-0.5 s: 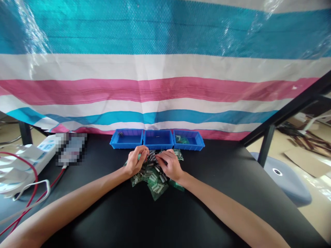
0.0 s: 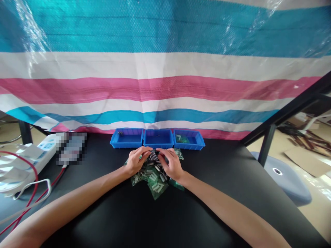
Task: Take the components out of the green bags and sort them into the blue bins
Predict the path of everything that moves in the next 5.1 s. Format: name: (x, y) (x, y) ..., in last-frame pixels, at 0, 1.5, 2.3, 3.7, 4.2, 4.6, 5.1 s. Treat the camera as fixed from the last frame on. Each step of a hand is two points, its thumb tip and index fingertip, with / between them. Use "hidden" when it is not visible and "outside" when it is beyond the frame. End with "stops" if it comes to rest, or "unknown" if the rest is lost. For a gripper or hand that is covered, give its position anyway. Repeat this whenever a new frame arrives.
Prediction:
thin metal pin: (157, 150) (165, 141) (163, 152) (159, 149) (159, 149) (158, 151) (157, 151)
right hand: (160, 155)/(155, 150) (166, 145)/(167, 152) (162, 151)/(163, 155) (160, 147)/(159, 151) (162, 149)/(159, 148) (161, 152)/(158, 149) (160, 153)/(158, 150)

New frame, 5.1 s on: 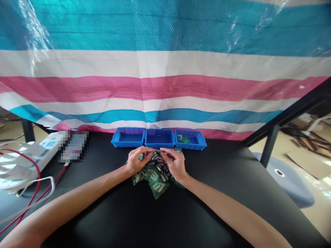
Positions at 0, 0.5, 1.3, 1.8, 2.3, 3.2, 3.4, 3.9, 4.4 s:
right hand: (162, 153)/(159, 150) (161, 153)/(159, 149) (160, 154)/(159, 151) (161, 154)/(158, 151) (161, 155)/(158, 152) stops

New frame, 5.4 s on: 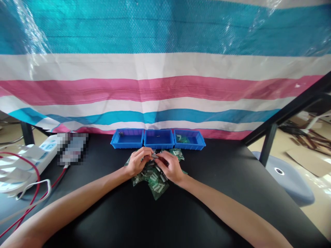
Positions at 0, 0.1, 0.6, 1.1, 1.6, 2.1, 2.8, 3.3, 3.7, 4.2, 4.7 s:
left hand: (151, 156)/(152, 157) (151, 156)/(151, 157) (152, 157)/(151, 156) (154, 158)/(156, 153) (153, 157)/(155, 153) (152, 158)/(155, 153) (150, 156)/(153, 152) (149, 155)/(154, 151) (147, 155)/(154, 149) (147, 156)/(151, 152) (150, 157)/(153, 155)
right hand: (156, 159)/(154, 157) (156, 159)/(154, 157) (158, 157)/(155, 156) (159, 156)/(156, 159) (159, 157)/(157, 161) (158, 158)/(157, 163) (158, 157)/(157, 162) (159, 157)/(157, 162) (159, 157)/(157, 162) (158, 158)/(155, 155) (156, 159)/(154, 156)

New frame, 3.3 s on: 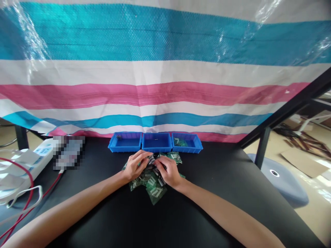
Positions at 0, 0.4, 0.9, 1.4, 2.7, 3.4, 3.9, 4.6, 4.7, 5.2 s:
right hand: (156, 161)/(155, 166) (157, 161)/(155, 165) (156, 162)/(153, 159) (154, 163)/(152, 160) (157, 159)/(156, 159) (157, 159)/(155, 160) stops

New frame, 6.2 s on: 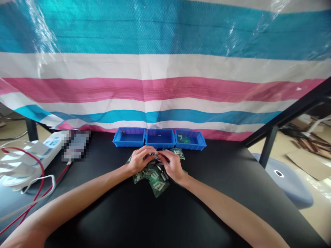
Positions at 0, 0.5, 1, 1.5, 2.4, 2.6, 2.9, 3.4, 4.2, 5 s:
small metal cylindrical component: (156, 154) (156, 153) (156, 152) (156, 155) (157, 152) (156, 152) (154, 152) (155, 152) (155, 155) (153, 141)
left hand: (155, 155)/(156, 152) (154, 155)/(153, 151) (151, 153)/(155, 150) (152, 155)/(150, 155) (155, 155)/(156, 151) (155, 155)/(156, 151) (153, 154)/(153, 150) (151, 153)/(155, 149) (153, 155)/(153, 151) (151, 142)/(151, 139)

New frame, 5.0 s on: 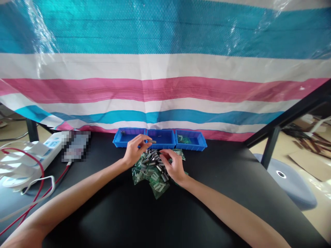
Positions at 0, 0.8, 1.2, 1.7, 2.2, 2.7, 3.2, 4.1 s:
small metal cylindrical component: (153, 142) (128, 129) (125, 132) stops
small green bag of components: (139, 158) (139, 158) (139, 158) (139, 158) (141, 156) (140, 153) (157, 153) (157, 152)
left hand: (151, 143)/(151, 140) (129, 131)/(127, 130) (127, 132)/(125, 131) (137, 147)/(131, 145) (133, 162)/(132, 162) (137, 150)/(139, 151) (155, 154)/(154, 147) (155, 154)/(150, 159)
right hand: (161, 155)/(159, 153) (161, 155)/(158, 156) (161, 156)/(158, 157) (161, 156)/(158, 157) (161, 156)/(158, 157) (161, 155)/(158, 156) (161, 154)/(160, 158) (160, 155)/(161, 160)

